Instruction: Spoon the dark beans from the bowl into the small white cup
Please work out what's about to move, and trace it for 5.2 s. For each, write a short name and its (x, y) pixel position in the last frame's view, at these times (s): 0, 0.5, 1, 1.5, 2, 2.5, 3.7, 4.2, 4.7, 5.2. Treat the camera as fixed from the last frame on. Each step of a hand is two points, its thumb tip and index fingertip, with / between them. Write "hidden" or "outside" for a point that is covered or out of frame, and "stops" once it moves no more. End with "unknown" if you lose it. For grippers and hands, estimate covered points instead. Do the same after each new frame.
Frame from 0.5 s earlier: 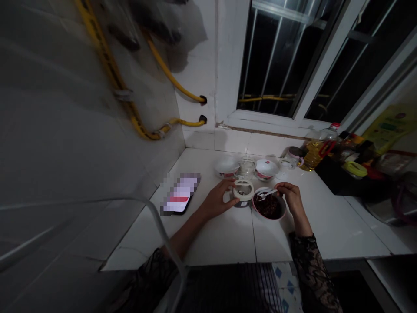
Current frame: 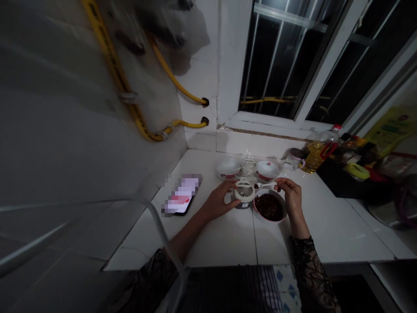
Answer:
small white plastic spoon: (266, 184) (266, 186) (265, 196) (268, 195) (269, 191) (255, 189) (268, 196) (268, 194) (270, 189) (264, 186)
right hand: (277, 181)/(275, 182) (277, 184)/(271, 185) (273, 190)/(269, 193) (277, 189)/(275, 190) (278, 187)/(277, 188) (266, 187)/(260, 189) (277, 189)/(274, 191) (278, 189)/(275, 190) (280, 184)/(278, 186) (277, 184)/(270, 185)

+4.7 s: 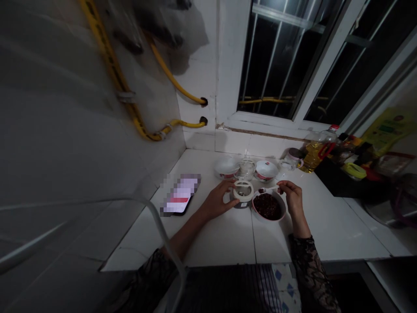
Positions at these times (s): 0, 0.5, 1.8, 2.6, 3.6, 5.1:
small white plastic spoon: (269, 189) (263, 186) (269, 194) (260, 184) (266, 197) (268, 191)
right hand: (279, 183)/(277, 185) (276, 184)/(269, 184) (280, 189)/(277, 190) (273, 183)/(267, 182) (275, 190)/(272, 191) (278, 186)/(272, 187)

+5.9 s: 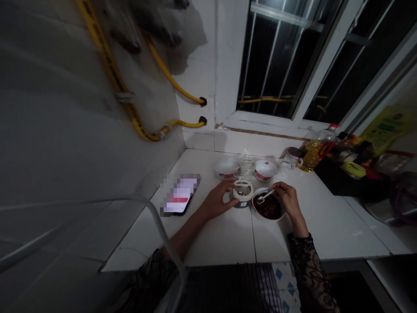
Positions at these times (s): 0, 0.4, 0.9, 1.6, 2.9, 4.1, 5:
small white plastic spoon: (267, 195) (268, 194) (256, 183) (262, 197) (269, 191) (262, 196) (266, 194)
right hand: (276, 189)/(272, 190) (278, 188)/(275, 188) (267, 182)/(261, 182) (272, 190)/(265, 192) (279, 186)/(276, 187) (273, 189)/(266, 190) (276, 188)/(272, 190)

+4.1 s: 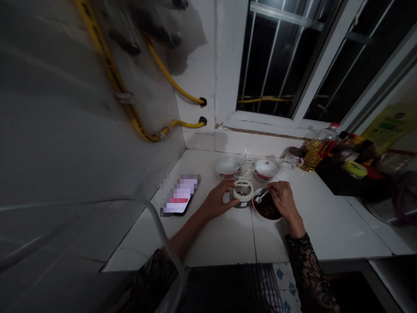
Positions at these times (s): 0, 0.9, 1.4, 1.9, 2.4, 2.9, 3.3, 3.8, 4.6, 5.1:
small white plastic spoon: (263, 196) (267, 194) (265, 187) (250, 189) (277, 193) (269, 199) (270, 196) (270, 192) (264, 186) (263, 200)
right hand: (273, 189)/(267, 190) (277, 188)/(273, 190) (277, 183)/(273, 184) (260, 188)/(252, 189) (286, 185)/(280, 188) (278, 189)/(273, 192) (281, 188)/(277, 189) (280, 186)/(277, 188) (277, 184)/(271, 186) (272, 192)/(266, 194)

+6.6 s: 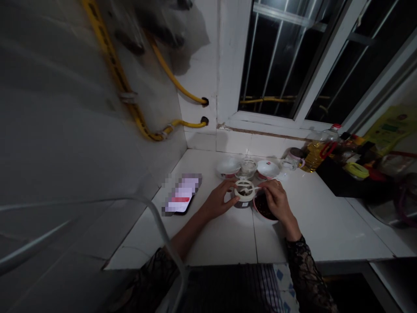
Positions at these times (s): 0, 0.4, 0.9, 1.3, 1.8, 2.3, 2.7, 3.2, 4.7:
small white plastic spoon: (254, 189) (272, 191) (267, 199) (269, 195) (269, 192) (261, 183) (261, 186) (265, 199) (256, 184)
right hand: (265, 187)/(258, 187) (283, 186)/(277, 187) (276, 191)/(272, 192) (278, 189)/(275, 190) (279, 186)/(276, 186) (272, 179)/(268, 180) (273, 185)/(266, 184) (271, 191)/(266, 194) (267, 183)/(262, 183)

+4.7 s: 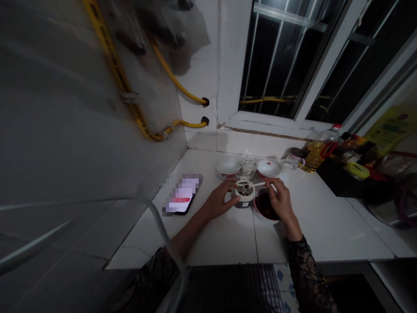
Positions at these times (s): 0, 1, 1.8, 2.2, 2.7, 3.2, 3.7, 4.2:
small white plastic spoon: (257, 184) (265, 198) (270, 192) (256, 186) (267, 184) (263, 198) (267, 196) (268, 194)
right hand: (267, 183)/(262, 182) (274, 191)/(270, 192) (280, 187)/(277, 188) (267, 181)/(261, 182) (278, 179)/(275, 179) (269, 188)/(266, 192) (275, 187)/(274, 190) (277, 187)/(275, 188)

